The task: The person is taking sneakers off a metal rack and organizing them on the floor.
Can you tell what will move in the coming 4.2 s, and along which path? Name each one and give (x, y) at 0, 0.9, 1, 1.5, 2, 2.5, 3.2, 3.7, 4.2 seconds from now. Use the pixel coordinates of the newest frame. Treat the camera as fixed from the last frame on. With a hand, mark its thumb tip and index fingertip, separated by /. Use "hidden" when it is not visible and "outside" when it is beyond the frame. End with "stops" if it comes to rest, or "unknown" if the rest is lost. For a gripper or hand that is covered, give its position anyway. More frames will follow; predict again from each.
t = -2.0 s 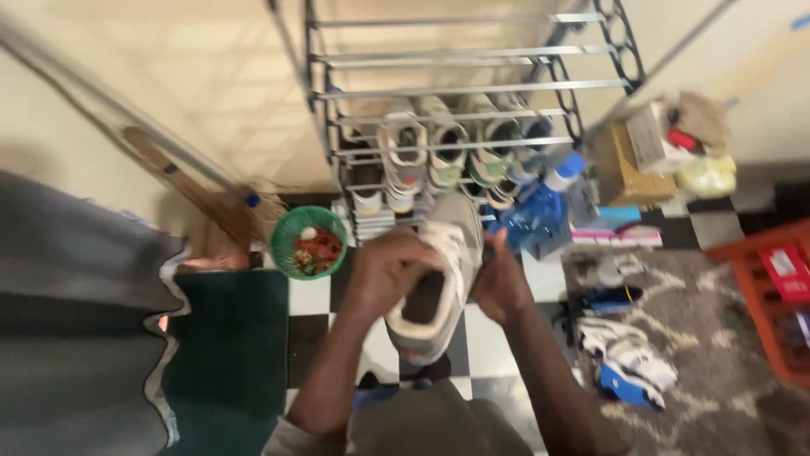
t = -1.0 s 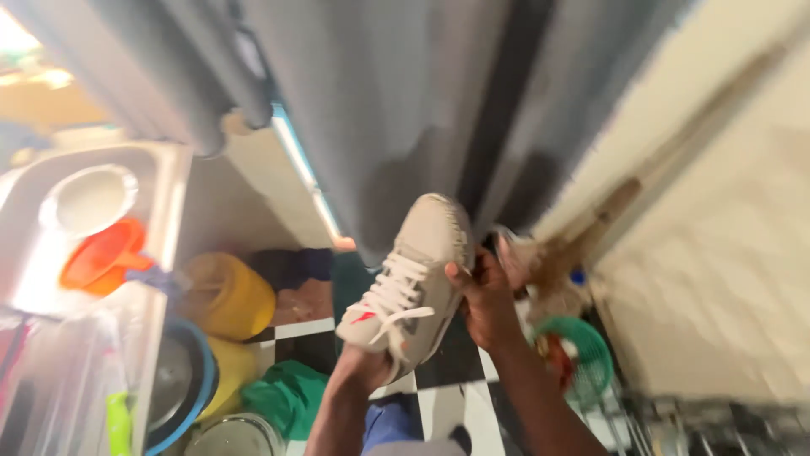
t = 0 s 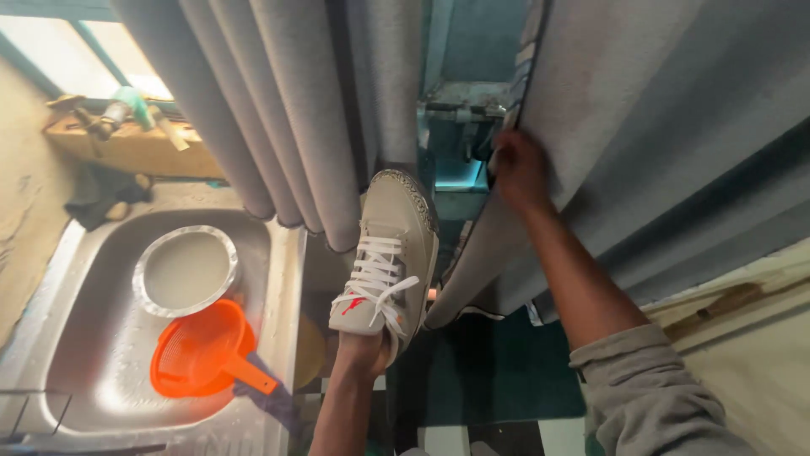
gray sneaker with white laces: (386, 260) (371, 265) (368, 268) (381, 286) (376, 299) (370, 302) (372, 312) (372, 315) (395, 301)
long gray curtain: (645, 146) (632, 134) (640, 132) (664, 134) (621, 158) (611, 159) (581, 164) (563, 167) (488, 173)
teal metal door: (466, 114) (455, 132) (457, 135) (481, 148) (473, 172) (467, 188) (460, 178) (456, 183) (417, 158)
left hand: (379, 287)/(389, 276) (364, 297)/(366, 294) (365, 303)/(364, 299) (381, 328)/(380, 321) (368, 338)/(365, 329) (371, 351)/(365, 348) (380, 375)/(379, 372) (378, 376)/(380, 375) (394, 363)/(392, 360)
right hand: (504, 151)/(497, 133) (445, 237)/(452, 203) (448, 243)/(455, 205) (472, 233)/(484, 197) (464, 241)/(480, 224) (470, 260)/(481, 243) (466, 246)/(479, 225) (451, 249)/(466, 223) (451, 261)/(452, 247)

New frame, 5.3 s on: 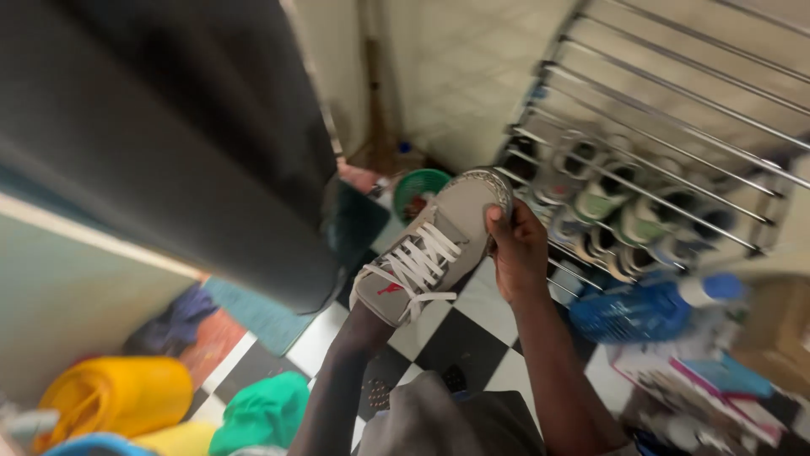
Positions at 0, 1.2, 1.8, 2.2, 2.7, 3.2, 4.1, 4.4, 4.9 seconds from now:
gray sneaker with white laces: (433, 250) (770, 412) outside (778, 398) (741, 405) (750, 452) outside outside outside
left hand: (416, 306)/(417, 291) (774, 304)/(774, 303) outside outside outside outside outside outside outside
right hand: (497, 211)/(487, 201) outside outside (802, 377)/outside outside outside outside outside outside

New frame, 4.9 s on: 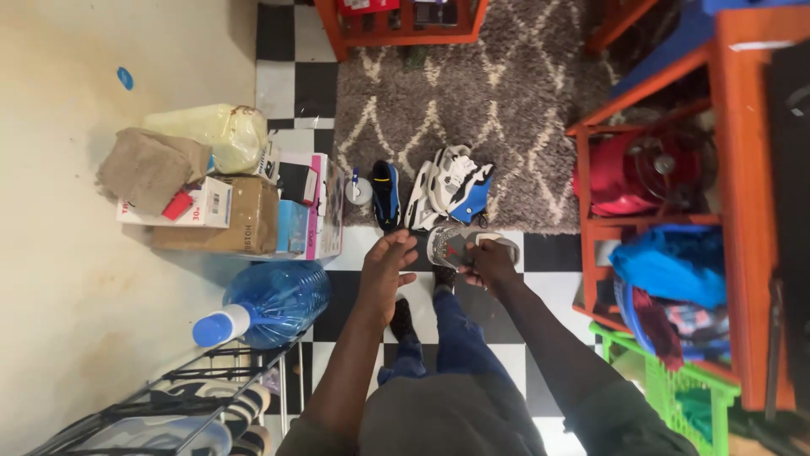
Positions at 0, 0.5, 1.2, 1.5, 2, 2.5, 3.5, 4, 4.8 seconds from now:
gray sneaker with white laces: (463, 248) (440, 224) (390, 140) stops
left hand: (401, 239)/(405, 232) (391, 201)/(398, 204) (380, 176)/(385, 181) (377, 168)/(383, 172) (250, 236)/(262, 222) outside outside outside outside
right hand: (468, 242)/(467, 252) (440, 213)/(444, 210) (447, 180)/(446, 182) (430, 203)/(430, 201) (374, 167)/(373, 165) (205, 422)/(210, 411) outside outside outside

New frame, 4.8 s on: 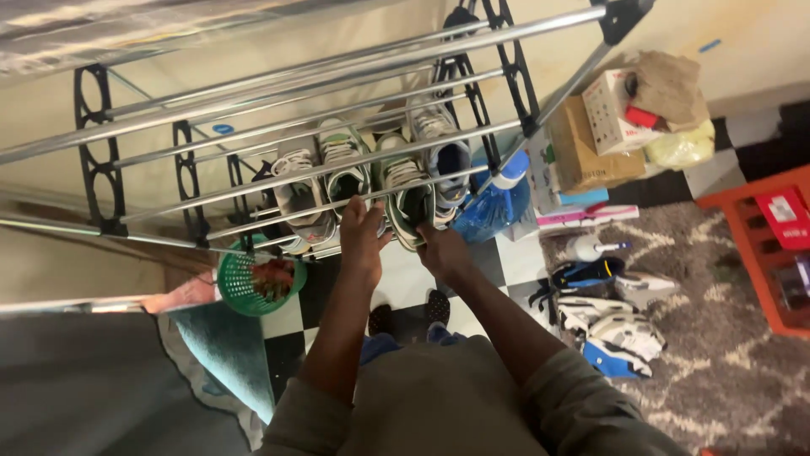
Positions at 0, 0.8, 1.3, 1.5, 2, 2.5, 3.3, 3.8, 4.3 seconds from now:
green and white sneaker: (405, 190) (413, 274) (503, 330) (559, 356) (702, 453) (716, 440) (613, 371) (563, 338) (590, 392)
left hand: (378, 205)/(365, 201) (426, 270)/(416, 236) (504, 303)/(511, 292) (528, 322)/(567, 327) (619, 337)/(632, 329) (642, 308)/(660, 332) (598, 356)/(608, 357) (579, 269)/(580, 283) (650, 414)/(631, 400)
right hand: (420, 242)/(416, 227) (396, 306)/(397, 287) (483, 365)/(494, 369) (640, 431)/(644, 429) outside outside outside/(637, 421) (546, 410)/(640, 411) (598, 455)/outside

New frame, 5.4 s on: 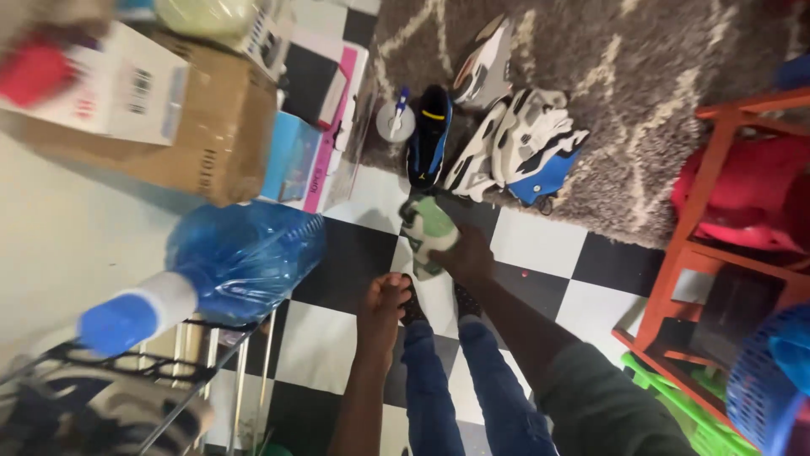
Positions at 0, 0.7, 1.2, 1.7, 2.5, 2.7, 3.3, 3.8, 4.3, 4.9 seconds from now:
green and white sneaker: (429, 233) (339, 226) stops
left hand: (397, 279)/(403, 278) (385, 234)/(387, 232) (337, 293)/(347, 280) outside outside outside outside outside outside outside
right hand: (431, 256)/(459, 230) (414, 226)/(423, 211) (416, 293)/(417, 270) outside outside outside outside outside outside outside

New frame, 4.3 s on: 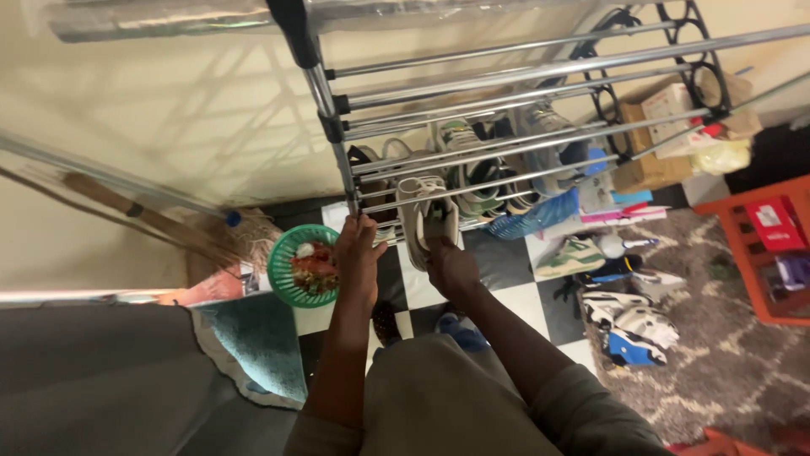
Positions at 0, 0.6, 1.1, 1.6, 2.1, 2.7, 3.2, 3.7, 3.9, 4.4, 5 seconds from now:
gray sneaker with white laces: (428, 213) (415, 215) (430, 242) (524, 250) (623, 260) (723, 288) (647, 267) (714, 306) (710, 313) (704, 318) (710, 323)
left hand: (369, 221)/(363, 214) (360, 204)/(338, 198) (384, 221)/(363, 221) (445, 215)/(478, 205) (606, 237)/(580, 201) (664, 236)/(652, 230) (638, 202)/(635, 212) (671, 250)/(657, 246) (638, 243)/(638, 255) (606, 317)/(622, 297) (610, 289)/(617, 291)
right hand: (429, 261)/(428, 242) (403, 260)/(409, 242) (428, 245)/(443, 241) (610, 275)/(601, 266) (669, 314)/(673, 295) (692, 311)/(649, 276) (677, 303)/(635, 275) outside/(764, 310) outside/(759, 308) outside/(769, 296) outside/(789, 295)

